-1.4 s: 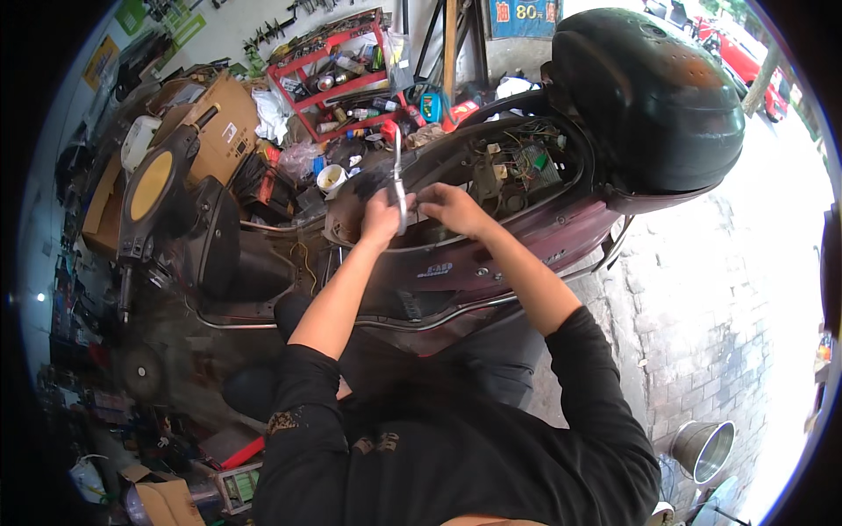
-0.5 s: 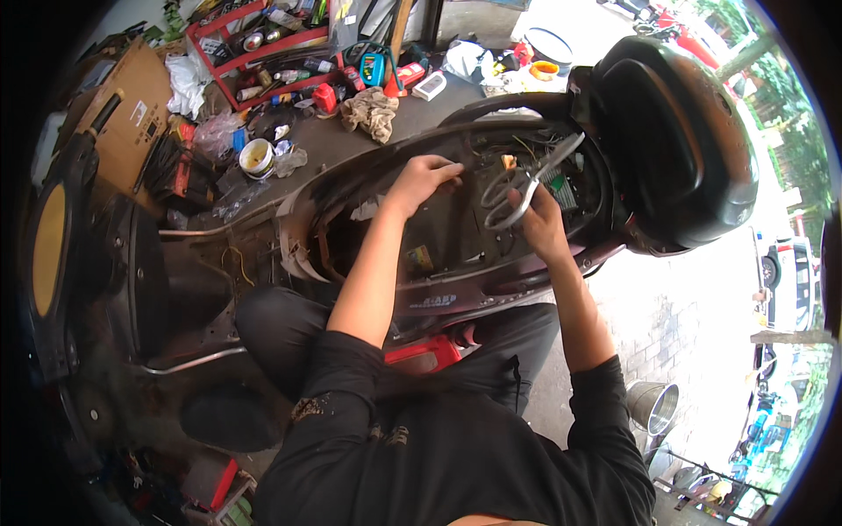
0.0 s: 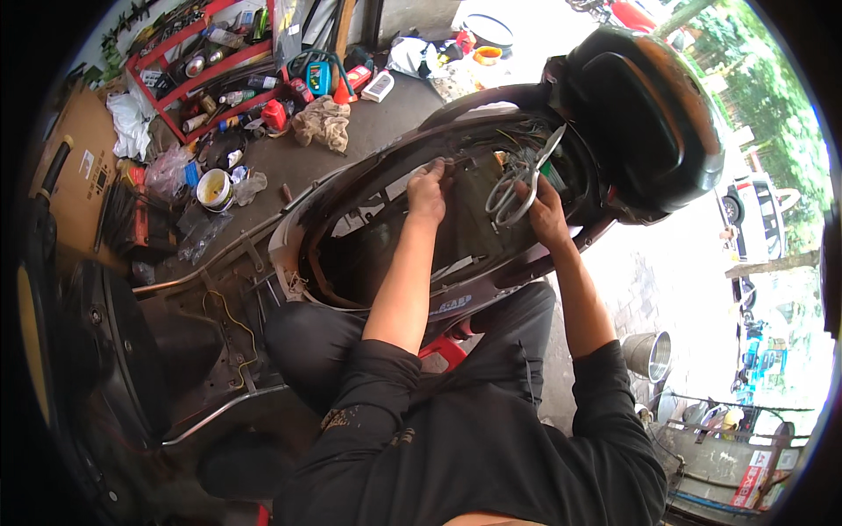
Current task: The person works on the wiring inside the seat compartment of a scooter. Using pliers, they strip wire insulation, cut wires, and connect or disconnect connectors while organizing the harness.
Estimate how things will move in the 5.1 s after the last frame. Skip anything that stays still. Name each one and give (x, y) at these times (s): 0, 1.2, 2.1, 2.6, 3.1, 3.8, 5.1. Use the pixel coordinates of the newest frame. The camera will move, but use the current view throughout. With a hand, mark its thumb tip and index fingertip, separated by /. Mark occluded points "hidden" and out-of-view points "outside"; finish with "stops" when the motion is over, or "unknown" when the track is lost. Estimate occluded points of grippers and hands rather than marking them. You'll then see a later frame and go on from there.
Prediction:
large silver scissors: (525, 181) (516, 177) (474, 202) stops
short thin dark wire piece: (451, 163) (451, 166) (441, 165) (446, 166) (450, 166) (465, 182) (448, 164)
left hand: (440, 160)/(443, 160) (426, 170)/(427, 165) (421, 167)/(427, 163) (435, 171)/(432, 164) (445, 173)/(441, 166) (461, 184)/(463, 174) (438, 176)/(437, 165)
right hand: (519, 184)/(513, 177) (508, 181)/(501, 173) (468, 211)/(472, 197) (469, 211)/(473, 200) (469, 213)/(475, 200) (471, 212)/(476, 195) (469, 209)/(479, 193)

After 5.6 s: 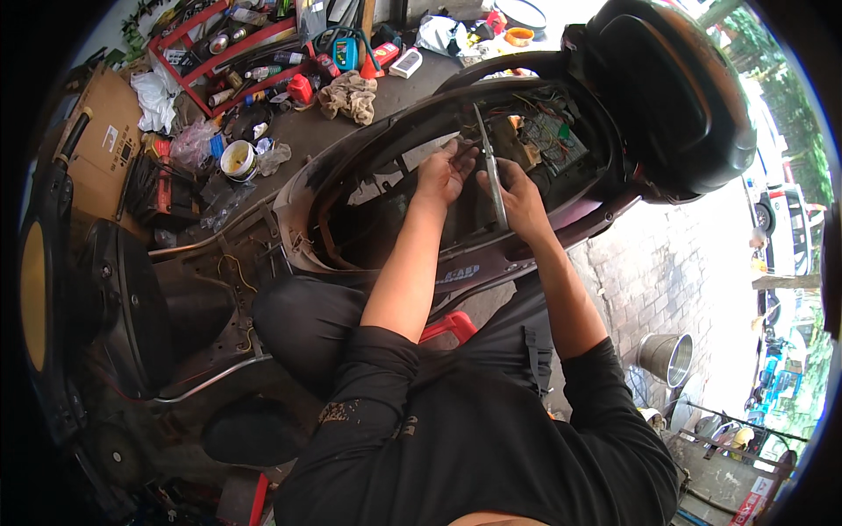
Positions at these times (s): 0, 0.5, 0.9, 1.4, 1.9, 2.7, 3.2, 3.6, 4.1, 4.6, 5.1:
large silver scissors: (489, 162) (486, 164) (473, 171) (441, 175) (442, 159) (446, 156) (438, 158) (435, 160) (431, 159) (421, 186) (414, 196)
short thin dark wire piece: (466, 142) (438, 146) (378, 81) hidden hidden hidden hidden hidden hidden hidden hidden
left hand: (450, 140)/(460, 138) (428, 145)/(433, 143) (372, 78)/(377, 80) (333, 157)/(313, 155) (335, 158)/(320, 157) (337, 160)/(322, 155) (334, 161)/(324, 158) (334, 163)/(323, 155) (326, 162)/(318, 159) stops
right hand: (481, 175)/(494, 162) (477, 178)/(493, 164) (467, 191)/(483, 168) (451, 181)/(459, 169) (443, 173)/(457, 147) (446, 152)/(452, 136) (445, 159)/(452, 139) (442, 159)/(448, 140) (438, 164)/(445, 140) (408, 190)/(419, 196) (425, 212)/(431, 184)

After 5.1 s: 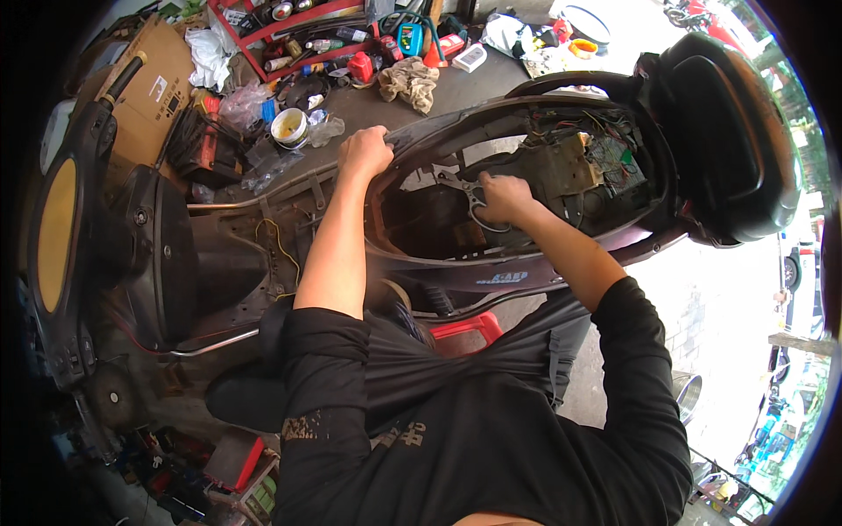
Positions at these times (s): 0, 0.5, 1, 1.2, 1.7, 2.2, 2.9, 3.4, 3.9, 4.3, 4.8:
large silver scissors: (471, 192) (457, 176) (448, 180) (456, 170) (456, 176) (457, 189) (459, 176) (463, 176) (446, 187) (467, 185) (541, 137)
left hand: (389, 146)/(383, 137) (391, 146)/(389, 137) (387, 146)/(391, 139) (387, 146)/(393, 136) (391, 146)/(392, 136) (387, 151)/(388, 141) (390, 150)/(392, 137) (391, 150)/(394, 137) (389, 149)/(395, 138) (392, 142)/(394, 134) (436, 162)/(436, 158)
right hand: (480, 210)/(489, 183) (468, 175)/(466, 155) (461, 174)/(461, 172) (462, 164)/(460, 160) (462, 168)/(462, 165) (451, 201)/(452, 199) (467, 180)/(466, 172) (469, 178)/(464, 163) (464, 191)/(448, 177) (487, 200)/(478, 190) (555, 150)/(550, 124)

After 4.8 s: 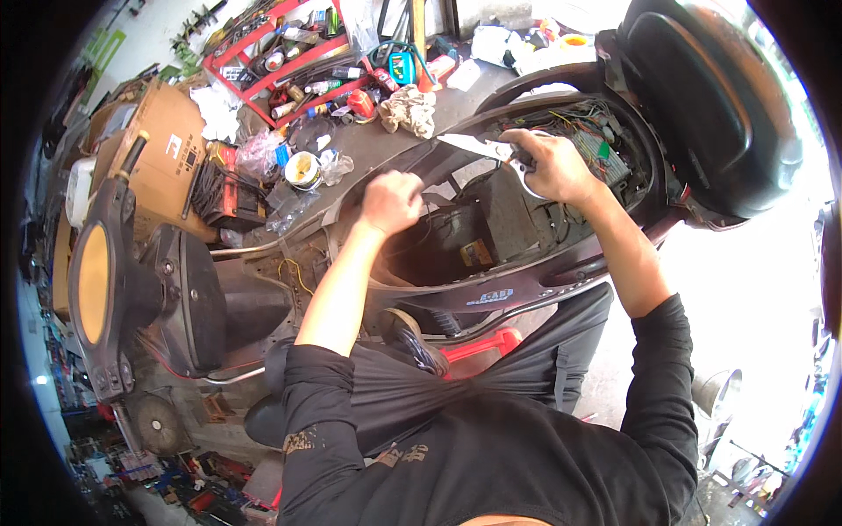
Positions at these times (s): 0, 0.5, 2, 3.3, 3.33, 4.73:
large silver scissors: (500, 153) (499, 147) (492, 141) (491, 146) (488, 147) (474, 196)
small whitish scrap: hidden hidden (402, 197) hidden hidden (438, 127)
left hand: (417, 194)/(415, 190) (437, 216)/(427, 217) (432, 176)/(428, 179) (452, 235)/(458, 236) (442, 235)/(448, 236) (463, 273)/(450, 280)
right hand: (517, 162)/(506, 137) (525, 162)/(514, 128) (519, 159)/(506, 128) (519, 160)/(504, 129) (515, 163)/(499, 132) (494, 208)/(493, 189)

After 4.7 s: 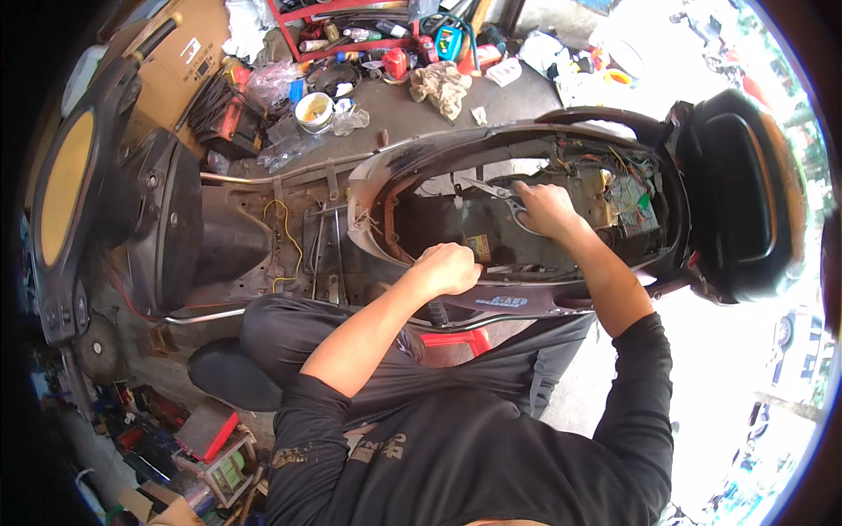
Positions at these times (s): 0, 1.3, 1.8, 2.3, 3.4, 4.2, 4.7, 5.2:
large silver scissors: (505, 196) (497, 220) (431, 214) (408, 219) (406, 220) (503, 200) (507, 187) (510, 176)
left hand: (478, 269)/(460, 271) (476, 269)/(467, 255) (483, 263)/(460, 266) (486, 262)/(459, 268) (486, 263)/(462, 268) (472, 251)/(461, 250) (507, 249)/(501, 246) (464, 200)/(458, 195)
right hand: (521, 213)/(525, 196) (518, 231)/(514, 212) (453, 225)/(443, 198) (430, 227)/(419, 207) (430, 221)/(418, 206) (502, 215)/(518, 205) (513, 198)/(521, 191) (515, 190)/(517, 184)

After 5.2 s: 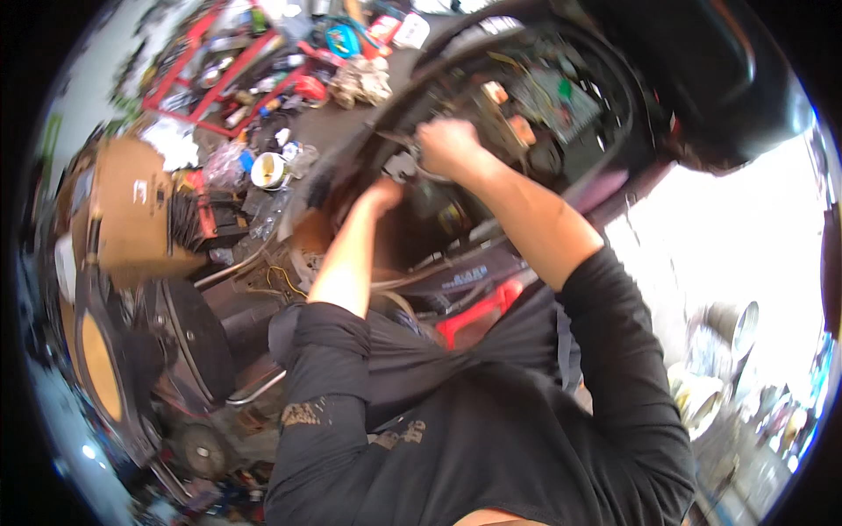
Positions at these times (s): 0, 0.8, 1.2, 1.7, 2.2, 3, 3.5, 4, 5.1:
large silver scissors: (416, 149) (397, 152) (400, 149) (428, 181) (421, 175) (423, 178) (397, 145) (397, 106) (348, 115)
grey cable with white connector: hidden hidden hidden hidden hidden hidden (383, 179) (365, 247) (335, 219)
left hand: (407, 188)/(403, 184) (413, 156)/(413, 155) (414, 169)/(414, 166) (423, 185)/(418, 184) (428, 197)/(421, 193) (414, 216)/(415, 217) (372, 168)/(375, 173) (280, 161)/(289, 166) (304, 174)/(305, 154)
right hand: (427, 159)/(431, 150) (412, 160)/(412, 152) (416, 155)/(418, 148) (436, 176)/(442, 173) (428, 167)/(432, 158) (431, 177)/(434, 173) (385, 181)/(389, 148) (361, 126)/(353, 118) (342, 164)/(338, 120)

